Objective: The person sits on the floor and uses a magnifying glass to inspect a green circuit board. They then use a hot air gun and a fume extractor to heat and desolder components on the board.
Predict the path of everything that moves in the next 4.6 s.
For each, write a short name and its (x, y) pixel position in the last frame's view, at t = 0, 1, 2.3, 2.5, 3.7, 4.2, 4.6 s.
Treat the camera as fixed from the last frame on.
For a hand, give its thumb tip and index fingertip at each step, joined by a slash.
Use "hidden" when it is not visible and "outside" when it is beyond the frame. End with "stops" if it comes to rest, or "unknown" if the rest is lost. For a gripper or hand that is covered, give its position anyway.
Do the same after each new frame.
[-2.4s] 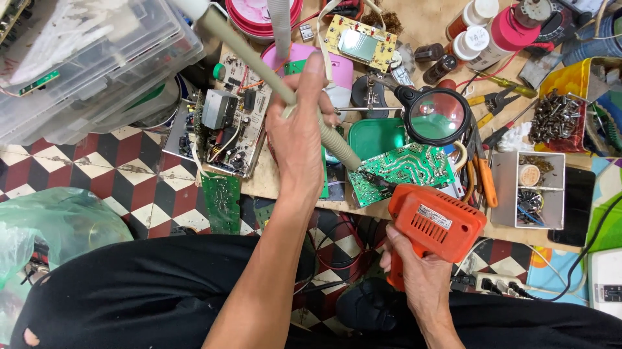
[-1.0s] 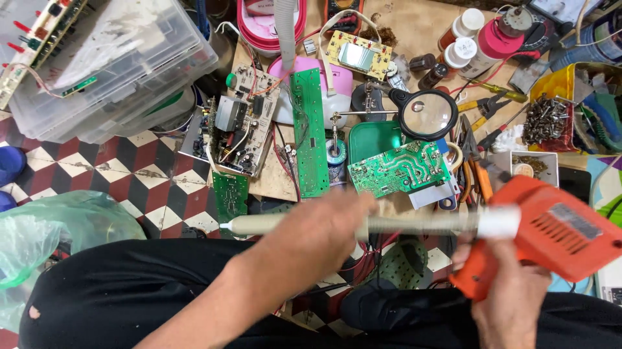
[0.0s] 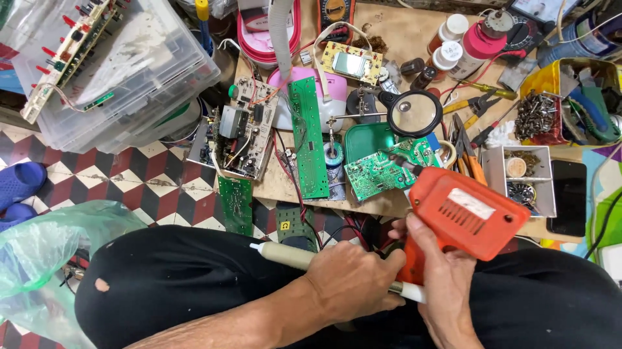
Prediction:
orange soldering gun: (462, 215) (479, 214) (417, 212) stops
beige desoldering pump with white cap: (345, 271) (316, 218) (266, 112) (268, 116) (275, 122) (272, 117) (274, 116)
left hand: (401, 303)/(384, 264) (302, 229)/(320, 193) (272, 85)/(283, 94) (276, 90)/(286, 103) (284, 98)/(288, 111) (279, 90)/(287, 104) (282, 89)/(288, 101)
right hand: (413, 219)/(414, 211) (434, 215)/(438, 209) (382, 219)/(386, 209) (380, 216)/(386, 205) (378, 218)/(394, 194) (381, 217)/(383, 216) (381, 215)/(380, 216)

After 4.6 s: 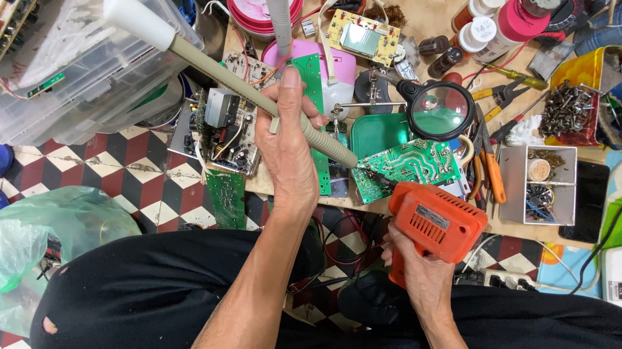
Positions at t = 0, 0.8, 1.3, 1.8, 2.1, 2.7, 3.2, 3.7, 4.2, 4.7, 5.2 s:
orange soldering gun: (434, 223) (435, 222) (435, 223) (436, 222) (466, 241) (530, 245) (485, 242) (467, 248) (474, 246) (437, 236) (435, 233)
beige desoldering pump with white cap: (277, 114) (287, 105) (295, 104) (292, 105) (290, 121) (345, 283) (343, 285) (351, 288) (298, 163) (288, 117) (283, 121)
left hand: (289, 82)/(296, 94) (302, 75)/(307, 90) (328, 79)/(322, 95) (323, 80)/(316, 94) (326, 134)/(311, 92) (343, 300)/(368, 261) (360, 288)/(347, 275) (367, 282)/(388, 263) (332, 175)/(312, 139) (312, 88)/(303, 88) (289, 93)/(302, 92)
right hand: (395, 226)/(394, 226) (393, 227)/(403, 212) (396, 228)/(399, 226) (397, 227)/(396, 230) (417, 239)/(425, 227) (470, 244)/(460, 234) (427, 246)/(429, 232) (413, 260)/(414, 245) (426, 253)/(429, 244) (401, 239)/(394, 237) (395, 236)/(404, 215)

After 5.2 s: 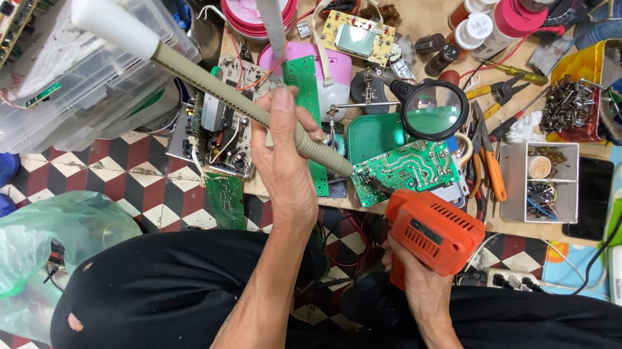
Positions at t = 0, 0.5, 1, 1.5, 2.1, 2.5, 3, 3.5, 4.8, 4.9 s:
orange soldering gun: (432, 234) (431, 231) (430, 229) (429, 229) (429, 229) (428, 228) (429, 227) (468, 254) (508, 253) (510, 254)
beige desoldering pump with white cap: (275, 126) (274, 128) (272, 128) (272, 128) (270, 128) (271, 127) (271, 128) (225, 144) (366, 293) (370, 291)
left hand: (279, 99)/(293, 97) (277, 103)/(291, 103) (275, 103)/(287, 105) (275, 99)/(284, 105) (273, 101)/(283, 102) (274, 101)/(285, 103) (291, 96)/(281, 110) (257, 110)/(245, 112) (374, 282)/(387, 271) (385, 284)/(390, 276)
right hand: (393, 237)/(402, 215) (393, 234)/(395, 224) (393, 233)/(392, 230) (393, 232)/(389, 233) (392, 233)/(389, 229) (393, 231)/(390, 230) (390, 232)/(394, 221) (413, 253)/(412, 250) (444, 259)/(440, 239) (444, 260)/(444, 243)

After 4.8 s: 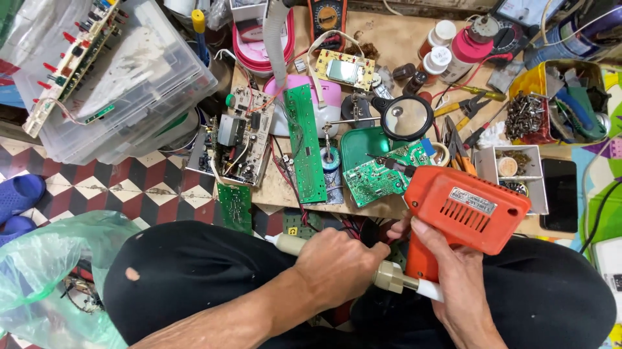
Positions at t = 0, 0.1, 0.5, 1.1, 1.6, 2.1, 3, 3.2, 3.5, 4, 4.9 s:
orange soldering gun: (464, 210) (465, 211) (538, 218) (429, 233) (417, 226) (416, 223) (414, 223) (415, 222) (426, 236) (423, 240) (420, 219)
beige desoldering pump with white cap: (360, 268) (363, 266) (353, 255) (277, 128) (281, 135) stops
left hand: (366, 256)/(377, 248) (376, 258)/(379, 252) (333, 263)/(346, 243) (293, 115)/(291, 98) (299, 116)/(295, 116) (297, 119)/(295, 118) (297, 118)/(295, 118) (297, 117)/(294, 117) (295, 116)/(292, 117) (294, 110)/(291, 111) (293, 116)/(290, 117)
right hand: (417, 221)/(413, 209) (417, 222)/(417, 211) (475, 219)/(470, 205) (398, 238)/(396, 236) (386, 229)/(400, 204) (388, 225)/(386, 221) (386, 225)/(383, 226) (385, 225)/(387, 214) (391, 239)/(418, 213) (392, 245)/(391, 252) (386, 224)/(397, 201)

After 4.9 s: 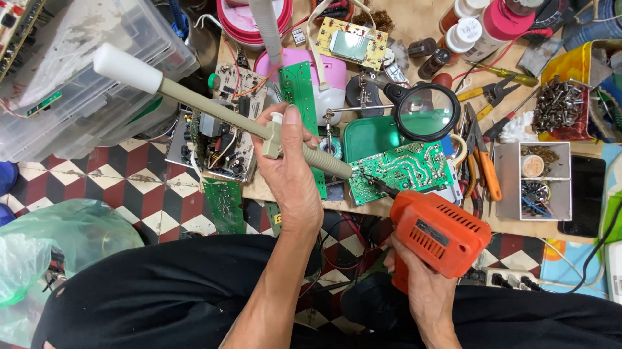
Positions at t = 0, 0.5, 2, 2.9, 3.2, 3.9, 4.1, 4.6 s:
orange soldering gun: (437, 235) (433, 233) (431, 234) (432, 235) (424, 233) outside outside (620, 203)
beige desoldering pump with white cap: (274, 137) (272, 137) (270, 139) (304, 166) (327, 187) stops
left hand: (290, 115)/(286, 113) (286, 117)/(284, 114) (284, 120)/(283, 117) (335, 158)/(319, 156) (357, 188)/(338, 187) (360, 183)/(336, 174) (361, 183)/(340, 177) (361, 184)/(342, 179)
right hand: (397, 238)/(411, 210) (394, 234)/(399, 223) (392, 238)/(408, 209) (395, 242)/(418, 208) (392, 239)/(398, 247) (571, 196)/(567, 198) (570, 197)/(564, 199) (569, 195)/(567, 196)

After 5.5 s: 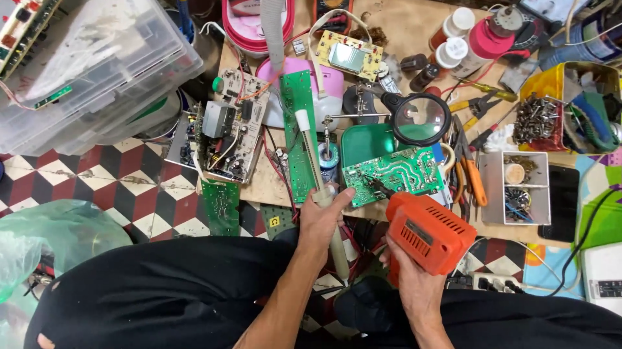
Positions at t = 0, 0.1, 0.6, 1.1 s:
right hand: (393, 238)/(392, 231) (391, 237)/(391, 235) (384, 239)/(399, 215) (386, 238)/(390, 232)

